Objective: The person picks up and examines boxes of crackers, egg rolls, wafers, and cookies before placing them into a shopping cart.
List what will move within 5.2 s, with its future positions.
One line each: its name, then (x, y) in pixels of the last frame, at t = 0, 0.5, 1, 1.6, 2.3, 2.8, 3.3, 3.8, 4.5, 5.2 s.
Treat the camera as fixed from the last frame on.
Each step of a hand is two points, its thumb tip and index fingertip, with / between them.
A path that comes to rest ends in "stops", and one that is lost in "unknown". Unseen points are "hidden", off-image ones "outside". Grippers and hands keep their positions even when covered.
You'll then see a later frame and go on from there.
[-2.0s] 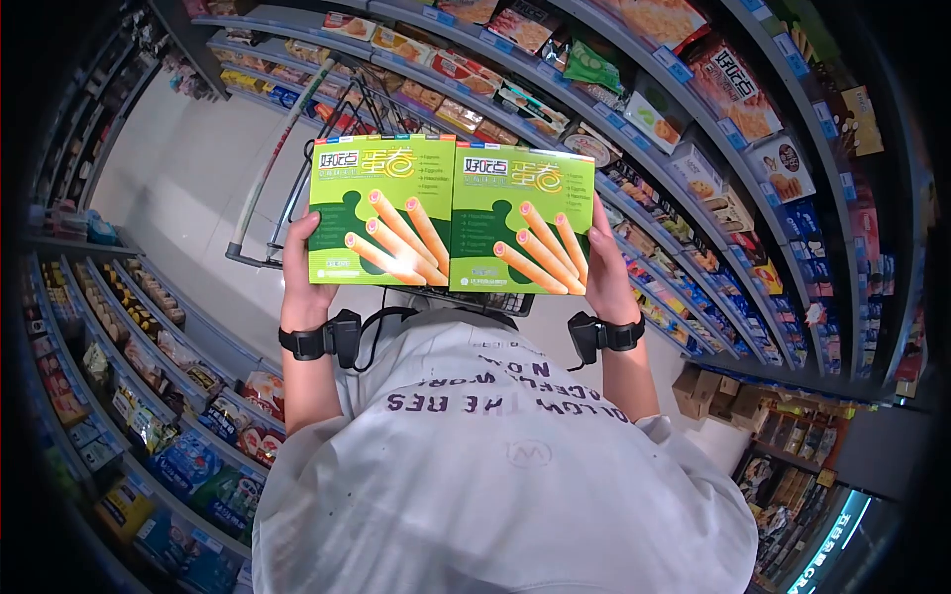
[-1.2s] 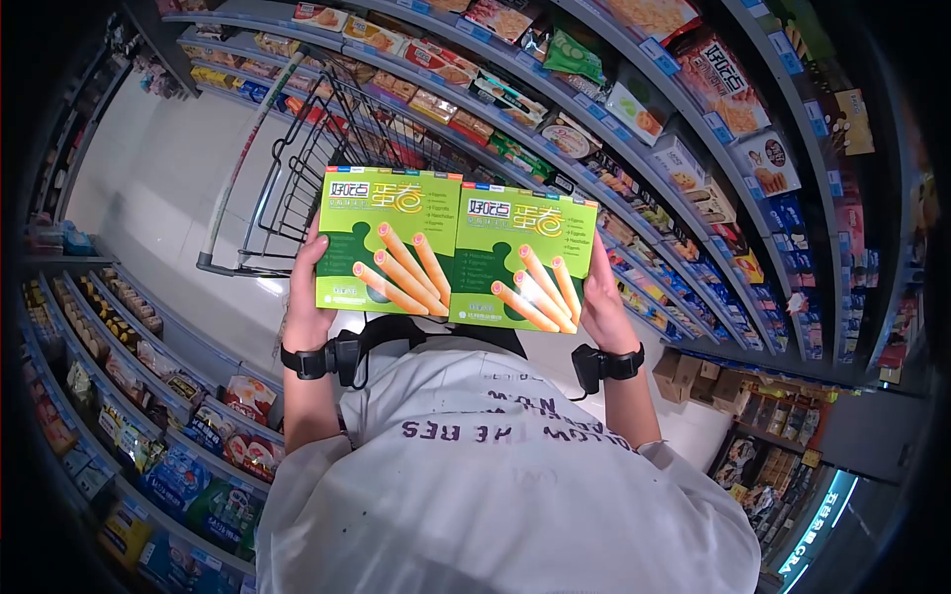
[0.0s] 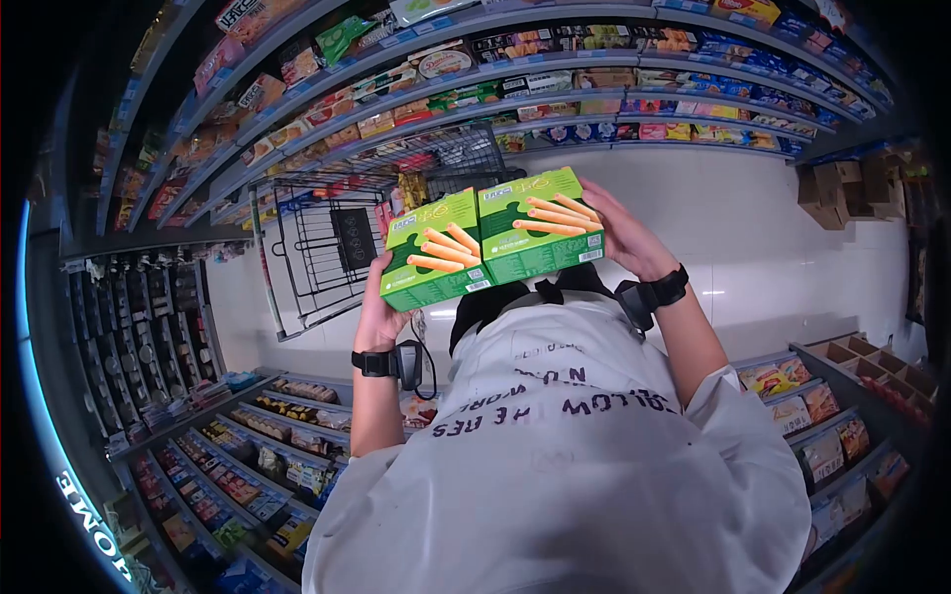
green egg roll box: (434, 249) (293, 290) (260, 349) (288, 328) (321, 257) (374, 244) (410, 308) (394, 262) (394, 201) (418, 203)
green egg roll box: (539, 226) (580, 193) (451, 220) (447, 235) (400, 195) (425, 219) (416, 304) (400, 257) (416, 200) (439, 202)
left hand: (392, 252)/(416, 248) (285, 315)/(302, 291) (243, 365)/(239, 367) (240, 355)/(238, 357) (260, 293)/(258, 277) (329, 235)/(332, 228) (337, 274)/(355, 272) (371, 236)/(357, 221) (405, 177)/(383, 169) (432, 197)/(397, 186)
right hand: (590, 190)/(573, 181) (549, 219)/(492, 223) (330, 309)/(304, 333) (310, 325)/(292, 336) (347, 195)/(336, 205) (385, 184)/(387, 179) (383, 244)/(378, 245) (393, 185)/(401, 190) (442, 204)/(444, 199) (438, 189)/(445, 185)

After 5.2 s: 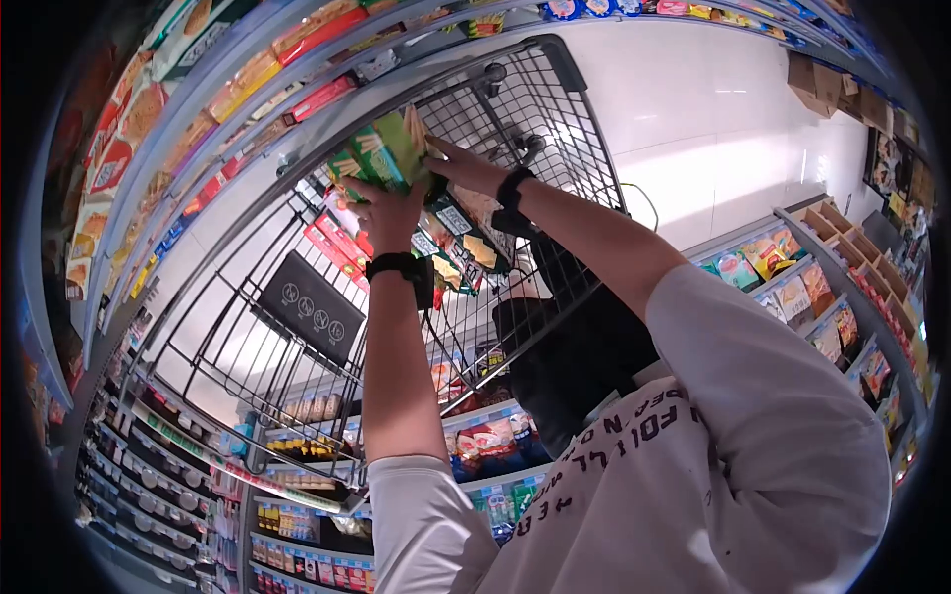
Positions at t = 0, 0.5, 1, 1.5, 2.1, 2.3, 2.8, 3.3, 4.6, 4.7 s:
green egg roll box: (357, 166) (354, 172) (347, 184) (401, 146) stops
green egg roll box: (389, 150) (380, 151) (372, 161) (425, 126) stops
wire shopping cart: (379, 260) (379, 260) (379, 260) (379, 260) (381, 273) (391, 261) (411, 246) (446, 217) stops
left hand: (424, 185)/(338, 186) (418, 203)/(350, 194) (392, 228)/(355, 213) (352, 530)/(324, 544) (368, 507)/(343, 515) (369, 504)/(345, 511) (482, 459)/(437, 459) unknown
right hand: (424, 163)/(424, 142) (390, 195)/(400, 129) (387, 208)/(391, 164) (536, 350)/(539, 321) (569, 366)/(557, 335) (572, 389)/(565, 362) (755, 345)/(728, 332) unknown

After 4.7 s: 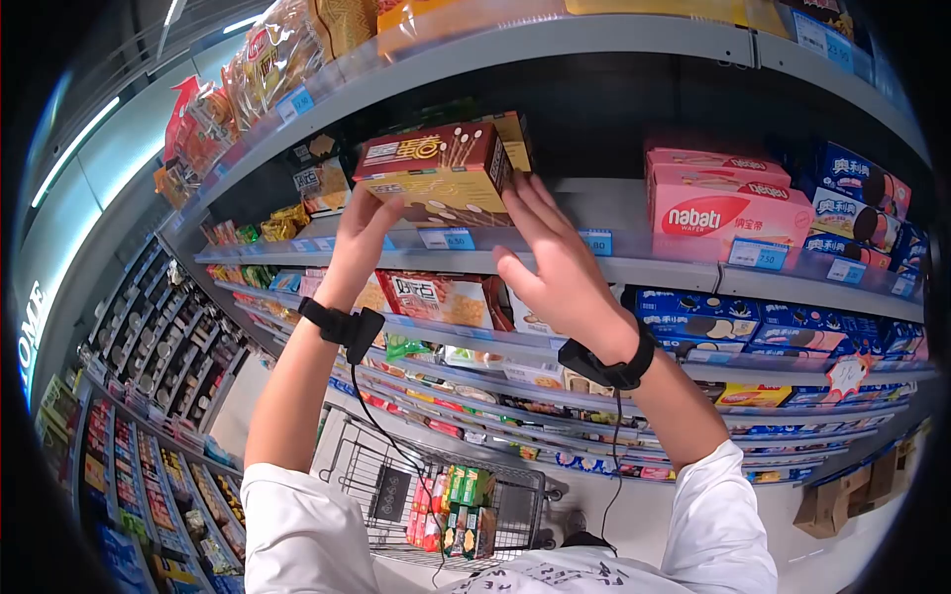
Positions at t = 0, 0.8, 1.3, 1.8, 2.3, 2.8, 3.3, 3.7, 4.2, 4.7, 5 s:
yellow and brown egg roll box: (434, 175) (366, 568) (348, 585) (372, 587) (406, 591) (402, 578) (367, 572) (366, 566) (380, 568) (380, 569) (377, 575)
left hand: (397, 198)/(399, 179) (335, 563)/(327, 543) outside/(306, 579) outside/(322, 583) (357, 568)/(370, 560) (365, 583)/(363, 559) (339, 562)/(350, 544) (345, 554)/(360, 544) (343, 552)/(356, 550) (346, 554)/(364, 555) (345, 555)/(366, 552)
right hand: (505, 252)/(515, 192) (392, 591)/(393, 545) outside/(378, 574) outside/(406, 576) outside/(436, 584) outside/(435, 570) outside/(390, 572) outside/(371, 575) (400, 580)/(406, 566) (392, 581)/(400, 570) (384, 589)/(392, 569)

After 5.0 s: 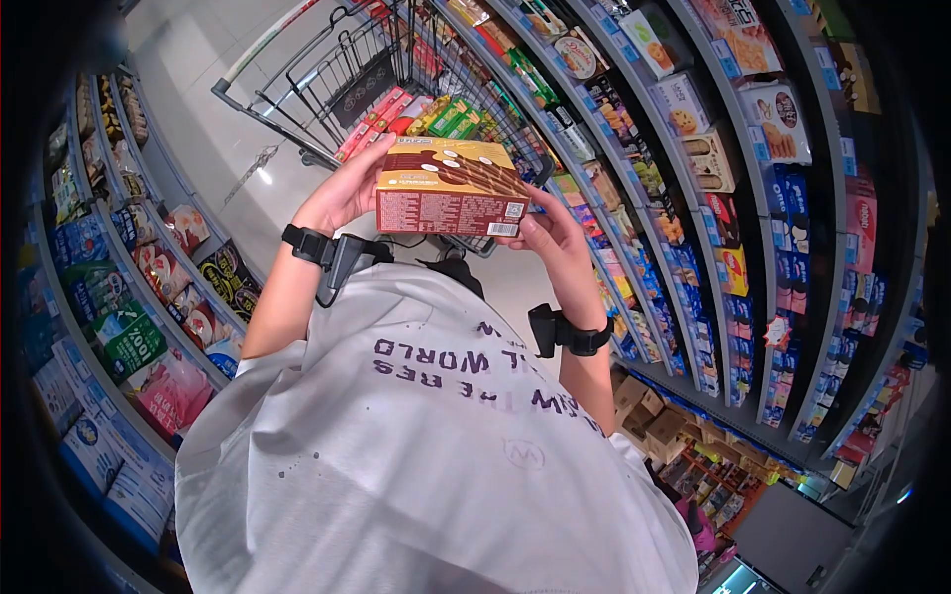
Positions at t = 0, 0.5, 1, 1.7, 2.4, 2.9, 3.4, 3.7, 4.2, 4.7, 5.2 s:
yellow and brown egg roll box: (450, 187) (447, 190) (490, 198) (485, 218) (493, 213) (516, 205) (514, 124) (498, 125) (480, 136) (474, 136) (470, 141)
left hand: (387, 132)/(410, 140) (386, 141)/(403, 142) (451, 123)/(462, 110) (465, 130)/(461, 153) (474, 148)/(488, 161) (481, 214)/(475, 201) (491, 151)/(482, 133) (485, 150)/(477, 128) (459, 193)/(455, 172) (427, 218)/(412, 211) (382, 41)/(383, 28)
right hand: (523, 220)/(521, 186) (520, 231)/(515, 195) (509, 229)/(471, 240) (504, 242)/(476, 259) (540, 231)/(535, 218) (542, 214)/(535, 205) (509, 142)/(496, 149) (481, 136)/(478, 142) (473, 143)/(474, 145) (471, 142)/(474, 144) (448, 215)/(442, 209)

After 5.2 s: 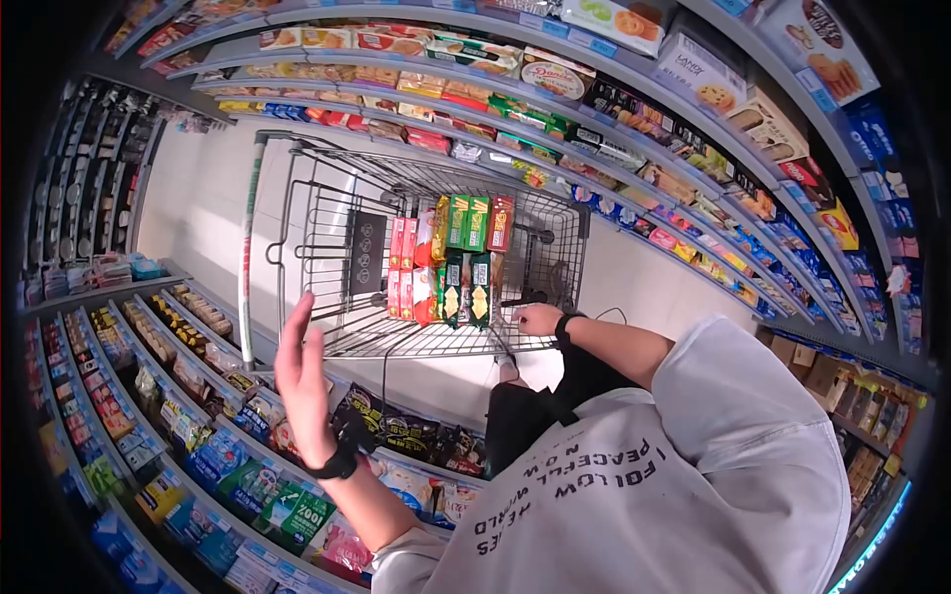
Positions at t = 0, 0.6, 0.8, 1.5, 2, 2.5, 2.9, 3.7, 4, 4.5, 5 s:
wire shopping cart: (423, 255) (418, 256) (423, 258) (447, 253) (498, 258) (550, 283) (669, 321) stops
left hand: (314, 332)/(307, 300) (226, 342)/(194, 330) (261, 312)/(233, 301) (283, 284)/(249, 267) (331, 271)/(292, 251) (412, 268)/(366, 225) unknown
right hand: (520, 329)/(513, 320) (496, 370)/(489, 351) (543, 373)/(540, 357) (550, 363)/(548, 353) (591, 383)/(592, 361) (638, 368)/(632, 360) (818, 353)/(808, 344) unknown

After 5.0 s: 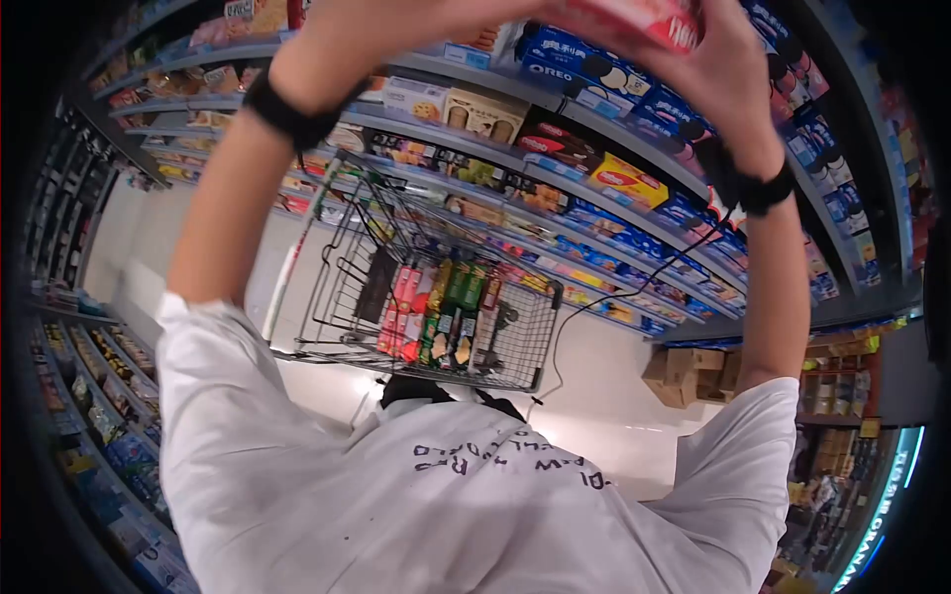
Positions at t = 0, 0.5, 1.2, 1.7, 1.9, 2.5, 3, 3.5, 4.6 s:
pink Nabati wafer box: (599, 196) (538, 398) (552, 378) (562, 401) (561, 411) (562, 412) (567, 408) (567, 395) (571, 385)
pink Nabati wafer box: (617, 161) (553, 372) (564, 360) (536, 373) (525, 369) (567, 370) (594, 398) (532, 384) (467, 387)

